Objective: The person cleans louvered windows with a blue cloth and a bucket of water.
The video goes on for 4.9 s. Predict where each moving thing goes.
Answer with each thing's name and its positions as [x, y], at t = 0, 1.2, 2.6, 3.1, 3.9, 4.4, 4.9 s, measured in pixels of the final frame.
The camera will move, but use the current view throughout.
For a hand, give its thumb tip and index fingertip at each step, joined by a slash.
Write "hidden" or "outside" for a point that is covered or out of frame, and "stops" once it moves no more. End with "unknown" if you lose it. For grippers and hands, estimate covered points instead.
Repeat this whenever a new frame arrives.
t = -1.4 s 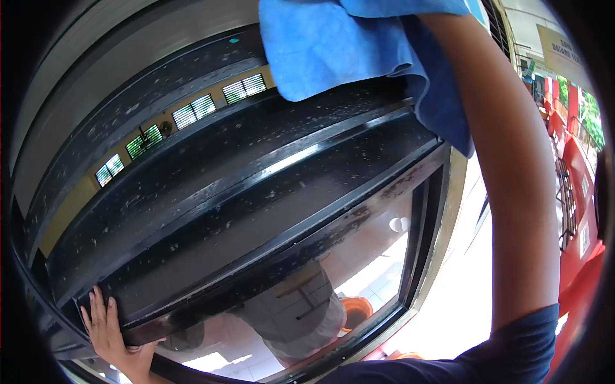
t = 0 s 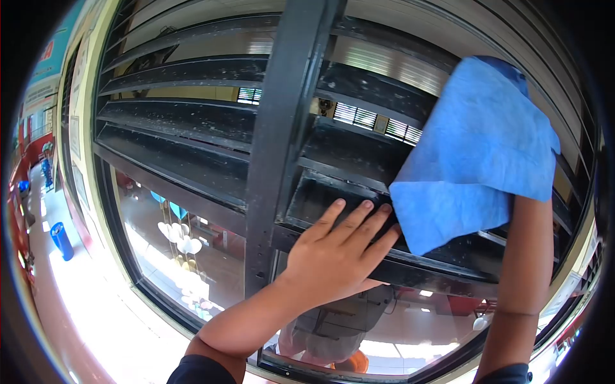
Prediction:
blue cloth: [476, 149] [379, 95] [357, 82] [368, 137] [332, 195] [311, 45] [417, 44]
left hand: [377, 279]/[394, 228] [373, 277]/[390, 229] [373, 271]/[388, 229] [369, 275]/[385, 231] [378, 267]/[369, 223] [375, 275]/[396, 231] [375, 277]/[398, 232]
right hand: [492, 112]/[492, 83] [386, 49]/[388, 21] [391, 34]/[390, 13] [383, 53]/[385, 29] [351, 131]/[353, 105] [333, 9]/outside [458, 28]/[463, 28]

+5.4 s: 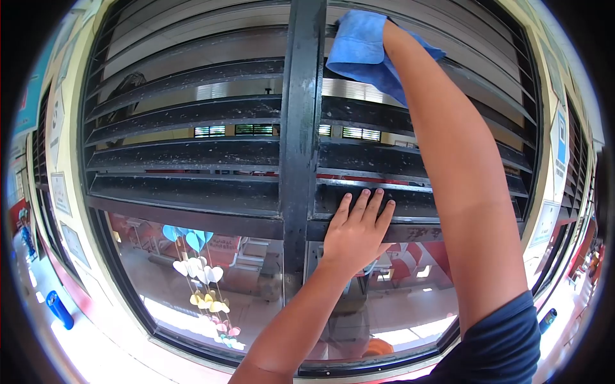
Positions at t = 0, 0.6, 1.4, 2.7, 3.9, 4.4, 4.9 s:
blue cloth: [367, 50] [365, 55] [378, 76] [345, 75] [412, 79] [341, 77] [343, 83]
right hand: [346, 42]/[353, 41] [332, 38]/[332, 34] [343, 49]/[331, 29] [314, 39]/[312, 41] [414, 66]/[412, 62] [326, 44]/[325, 40] [317, 40]/[321, 35]

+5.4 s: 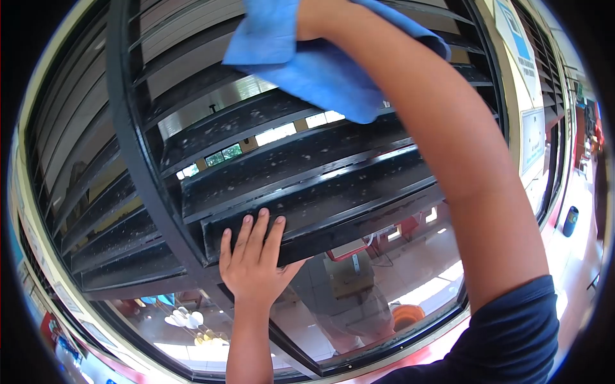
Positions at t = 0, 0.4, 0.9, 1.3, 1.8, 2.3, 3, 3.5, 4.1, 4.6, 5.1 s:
blue cloth: [303, 62] [408, 50] [412, 44] [378, 31] [453, 43] [449, 51] [439, 44] [457, 48] [462, 57] [469, 54] [451, 56]
left hand: [303, 252]/[278, 222] [303, 249]/[278, 220] [303, 253]/[273, 225] [310, 250]/[274, 227] [319, 244]/[286, 218] [303, 253]/[271, 224] [315, 246]/[286, 219] [318, 243]/[281, 219] [324, 242]/[283, 218] [291, 256]/[260, 229] [316, 245]/[278, 222]
right hand: [252, 32]/[270, 20] [357, 19]/[360, 13] [385, 20]/[379, 17] [358, 20]/[346, 18] [416, 18]/[416, 21] [419, 17]/[420, 27] [431, 14]/[432, 8] [422, 5]/[414, 6] [433, 16]/[426, 19] [421, 10]/[419, 18] [432, 11]/[424, 13]

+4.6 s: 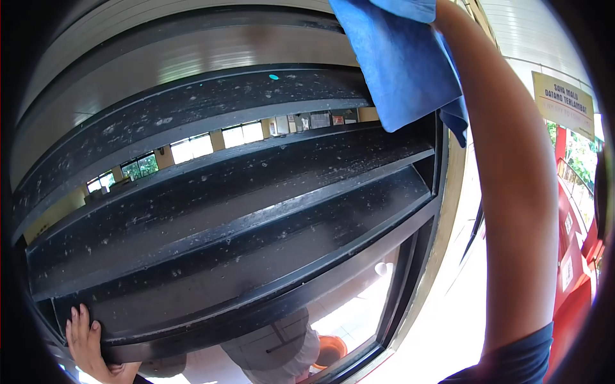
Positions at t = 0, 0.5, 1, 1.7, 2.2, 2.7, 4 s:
blue cloth: [404, 58] [373, 62] [453, 67] [365, 43] [369, 32] [378, 44] hidden
left hand: [132, 347]/[89, 319] [143, 348]/[95, 319] [147, 354]/[96, 332] [147, 354]/[95, 330] [149, 357]/[92, 327] [144, 352]/[94, 327] [136, 358]/[99, 333]
right hand: outside/[331, 2] outside [483, 14]/[469, 4] outside outside outside unknown

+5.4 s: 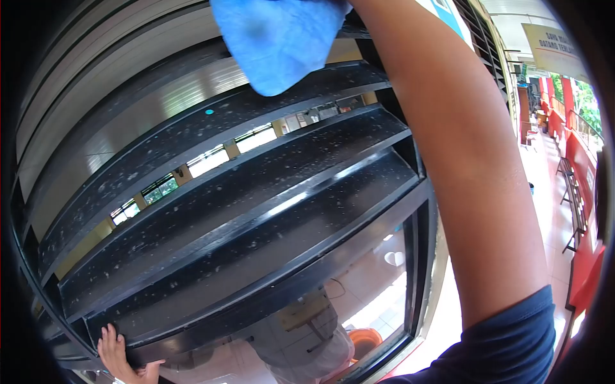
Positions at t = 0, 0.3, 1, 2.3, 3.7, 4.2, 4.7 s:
blue cloth: hidden [317, 50] outside [392, 16] [406, 39] [373, 30] [375, 39]

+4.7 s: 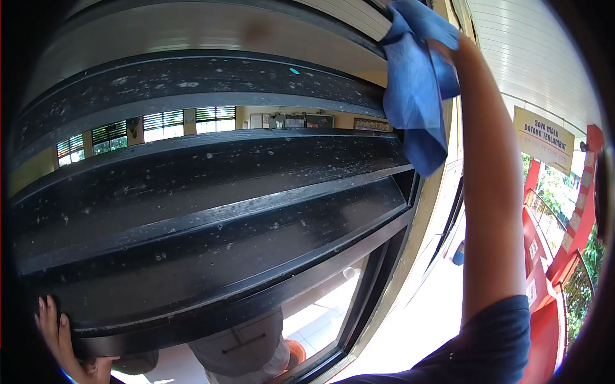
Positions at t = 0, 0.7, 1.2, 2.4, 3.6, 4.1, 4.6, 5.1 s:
blue cloth: [418, 84] [492, 68] [456, 62] [422, 77] [405, 58] [426, 78] [503, 96] [435, 124]
left hand: [107, 349]/[56, 308] [104, 353]/[56, 309] [108, 351]/[61, 309] [105, 350]/[59, 311] [92, 349]/[49, 312] [109, 348]/[58, 310] stops
right hand: [396, 14]/[401, 15] [454, 10]/outside [412, 30]/[411, 14] [405, 12]/[399, 6] outside [449, 20]/[450, 17] [489, 37]/[487, 32] [438, 73]/[441, 55]

